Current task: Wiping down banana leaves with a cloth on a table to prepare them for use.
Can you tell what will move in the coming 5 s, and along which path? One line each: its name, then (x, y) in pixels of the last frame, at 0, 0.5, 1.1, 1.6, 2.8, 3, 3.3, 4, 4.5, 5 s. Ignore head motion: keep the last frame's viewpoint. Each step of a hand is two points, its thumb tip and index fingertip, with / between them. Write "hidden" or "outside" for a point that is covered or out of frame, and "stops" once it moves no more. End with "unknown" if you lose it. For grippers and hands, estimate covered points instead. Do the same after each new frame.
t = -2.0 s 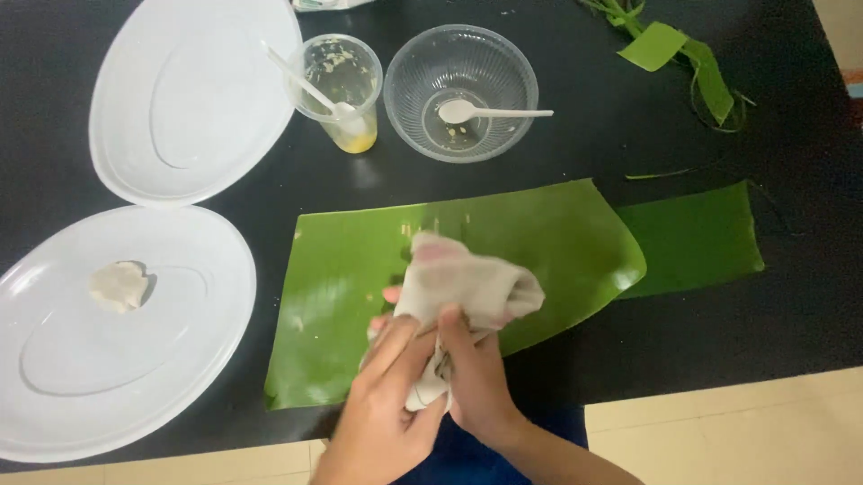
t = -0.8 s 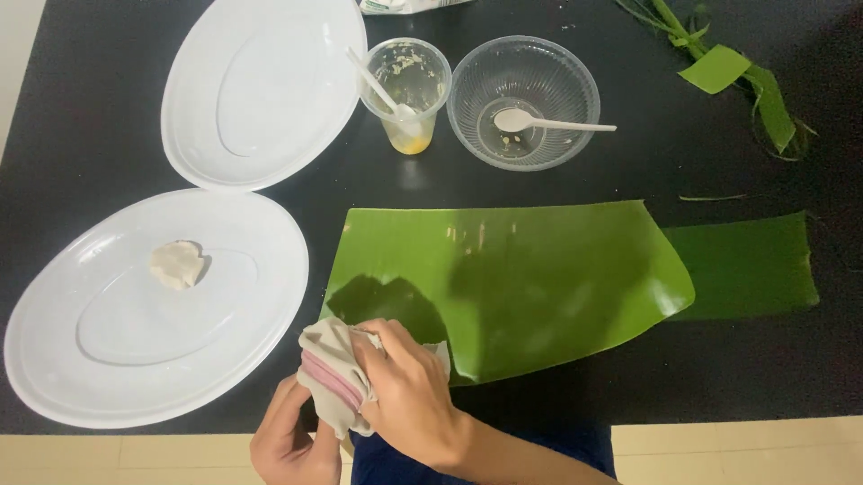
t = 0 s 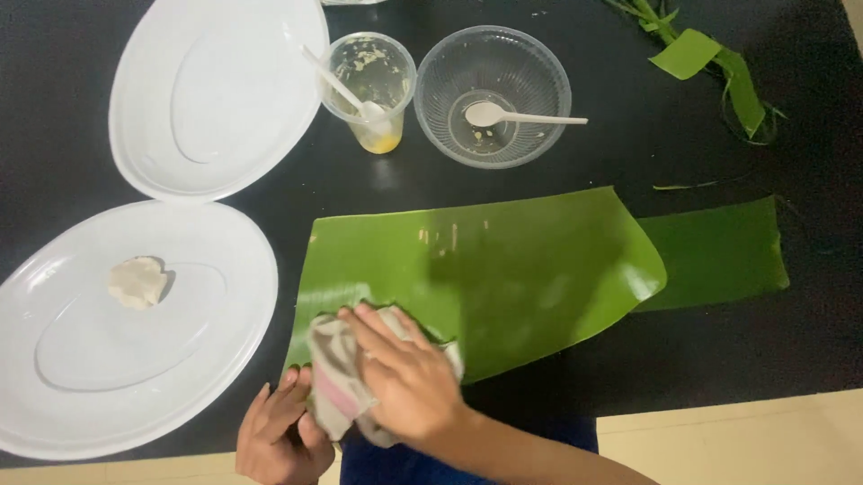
beige cloth with pink stripe: (371, 370) (609, 279) (790, 266) (390, 380) (748, 219) (824, 233) (607, 258) (554, 233) (710, 180) (620, 246)
large glossy green banana leaf: (465, 294) (466, 293) (529, 275) (539, 263) (539, 261) (538, 267) (537, 267) (540, 275) (543, 270) (566, 278)
left hand: (306, 416)/(308, 384) (300, 403)/(306, 368) (385, 392)/(389, 375) (386, 389)/(349, 335) (384, 360)/(374, 313) (372, 353)/(371, 307) (494, 354)/(483, 293) (490, 350)/(487, 290) (494, 351)/(492, 292) (636, 313)/(554, 213)
right hand: (355, 377)/(350, 359) (604, 288)/(621, 227) (764, 236)/(786, 218) (382, 383)/(363, 337) (752, 227)/(758, 179) (828, 209)/outside (585, 247)/(658, 178) (558, 220)/(553, 177) (734, 181)/(717, 158) (616, 238)/(604, 218)

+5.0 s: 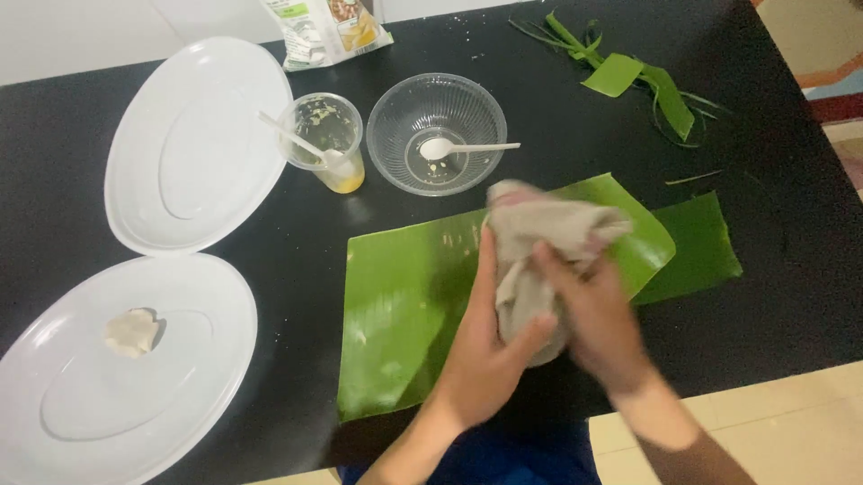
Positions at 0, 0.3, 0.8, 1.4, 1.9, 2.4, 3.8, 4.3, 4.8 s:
beige cloth with pink stripe: (542, 256) (520, 262) (488, 259) (348, 279) (302, 284) (484, 300) (199, 294) (425, 319) (397, 319)
left hand: (544, 314)/(480, 233) (503, 271)/(489, 217) (507, 264)/(515, 228) (340, 303)/(343, 246) (313, 330)/(282, 274) (477, 328)/(512, 282) (193, 343)/(155, 269) (446, 358)/(453, 280) (431, 330)/(415, 274)
right hand: (543, 249)/(537, 232) (572, 237)/(524, 223) (533, 254)/(523, 212) (512, 257)/(526, 211) (513, 259)/(523, 212) (478, 312)/(471, 254) (478, 296)/(460, 253) (467, 313)/(453, 257) (473, 297)/(459, 250)

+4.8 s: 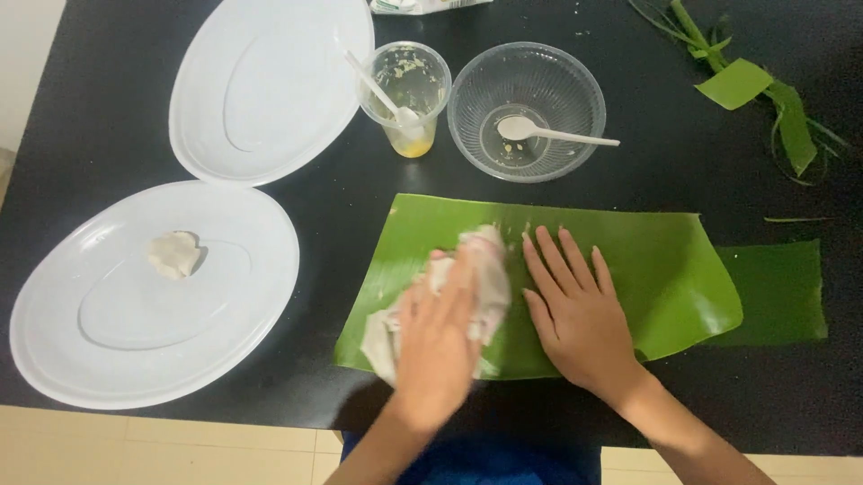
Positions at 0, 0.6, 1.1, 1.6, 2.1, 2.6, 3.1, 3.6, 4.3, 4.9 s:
beige cloth with pink stripe: (442, 299) (331, 261) (437, 271) (395, 266) (350, 251) (467, 291) (452, 268) (555, 250) (730, 243) (607, 269)
left hand: (473, 319)/(472, 258) (332, 272)/(353, 219) (525, 340)/(551, 288) (443, 258)/(446, 210) (359, 238)/(376, 179) (490, 271)/(482, 218) (412, 295)/(415, 247) (441, 307)/(412, 246) (440, 303)/(415, 243) (403, 299)/(397, 249)
right hand: (527, 296)/(523, 242) (526, 293)/(519, 244) (527, 295)/(519, 248) (525, 294)/(519, 245) (526, 294)/(517, 247) (525, 297)/(517, 250) (407, 288)/(414, 238) (541, 265)/(537, 218) (703, 251)/(730, 210) (633, 275)/(668, 246)

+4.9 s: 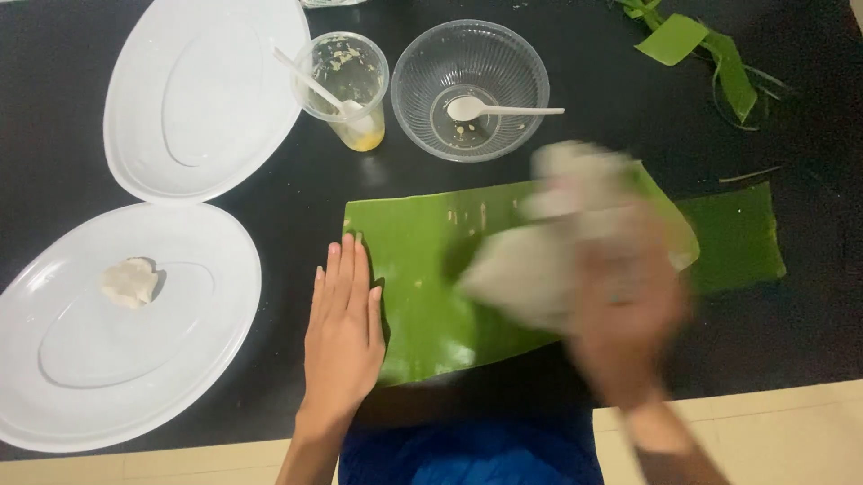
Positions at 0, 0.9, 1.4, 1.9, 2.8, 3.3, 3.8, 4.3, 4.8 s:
beige cloth with pink stripe: (564, 236) (565, 217) (702, 196) (663, 200) (386, 244) (304, 251) (460, 288) (322, 268) (298, 261)
large glossy green banana leaf: (503, 273) (508, 268) (512, 267) (505, 271) (494, 267) (501, 270) (503, 284) (505, 277) (475, 288)
left hand: (373, 294)/(360, 244) (375, 292)/(362, 245) (379, 291)/(365, 243) (428, 292)/(397, 236) (397, 284)/(415, 232) (314, 280)/(326, 234) (476, 341)/(480, 278) (333, 295)/(325, 242) (279, 314)/(248, 266)
right hand: (588, 238)/(618, 205) (536, 252)/(533, 205) (681, 232)/(685, 188) (661, 247)/(701, 209) (531, 264)/(524, 220) (535, 266)/(533, 225) (487, 312)/(477, 258) (488, 297)/(479, 247) (459, 321)/(484, 263)

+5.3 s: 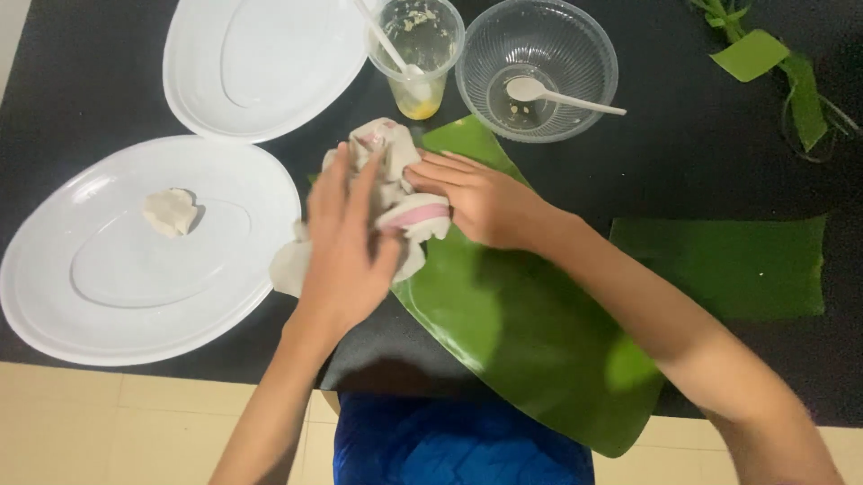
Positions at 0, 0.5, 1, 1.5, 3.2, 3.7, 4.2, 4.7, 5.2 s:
beige cloth with pink stripe: (371, 209) (374, 210) (403, 242) (429, 277) hidden hidden hidden (553, 254) (585, 237)
large glossy green banana leaf: (502, 283) (502, 281) (502, 275) (503, 270) (531, 309) outside (611, 273) (572, 261) (543, 260)
left hand: (389, 230)/(375, 156) (400, 231)/(395, 177) (418, 274)/(433, 220) (443, 313)/(461, 266) unknown
right hand: (444, 200)/(410, 175) (419, 209)/(401, 164) (450, 164)/(420, 123) (433, 190)/(402, 161) (369, 184)/(365, 182) outside (770, 291)/(751, 264) (670, 278)/(677, 245) (626, 273)/(627, 233)

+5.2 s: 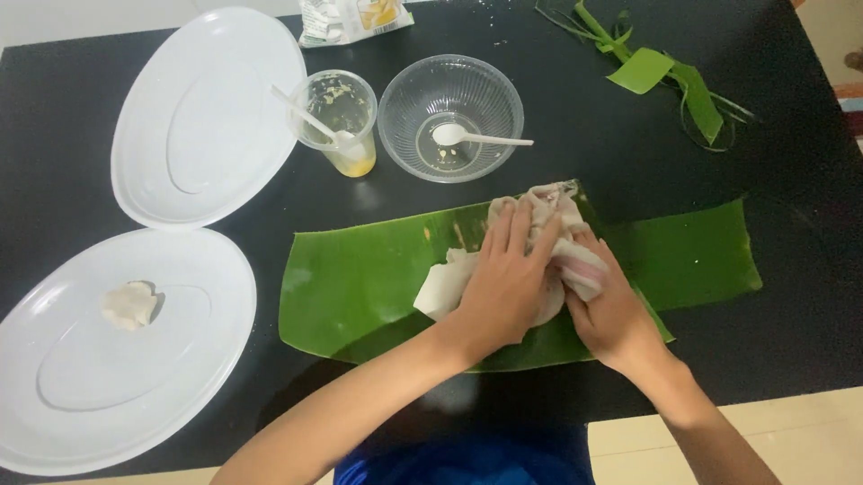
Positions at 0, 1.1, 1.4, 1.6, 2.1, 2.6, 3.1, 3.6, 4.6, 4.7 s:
beige cloth with pink stripe: (523, 256) (479, 241) (451, 244) (494, 248) (527, 237) (526, 240) (514, 253) (552, 313) (483, 236) (477, 240)
large glossy green banana leaf: (472, 287) (477, 286) (475, 286) (473, 287) (471, 299) (472, 300) (476, 306) (470, 300) (478, 297) (480, 297)
left hand: (550, 279)/(558, 217) (508, 240)/(516, 222) (473, 256)/(489, 213) (529, 259)/(556, 225) (537, 237)/(575, 219) (568, 259)/(591, 227) (561, 272)/(596, 252) (587, 338)/(625, 314) (503, 250)/(546, 198) (515, 255)/(539, 206)
right hand: (569, 282)/(564, 244) (562, 282)/(573, 232) (563, 283)/(569, 234) (561, 300)/(560, 278) (554, 306)/(544, 287) (562, 306)/(552, 293) (540, 205)/(508, 196) (536, 218)/(505, 194) (537, 250)/(520, 231) (536, 250)/(518, 230)

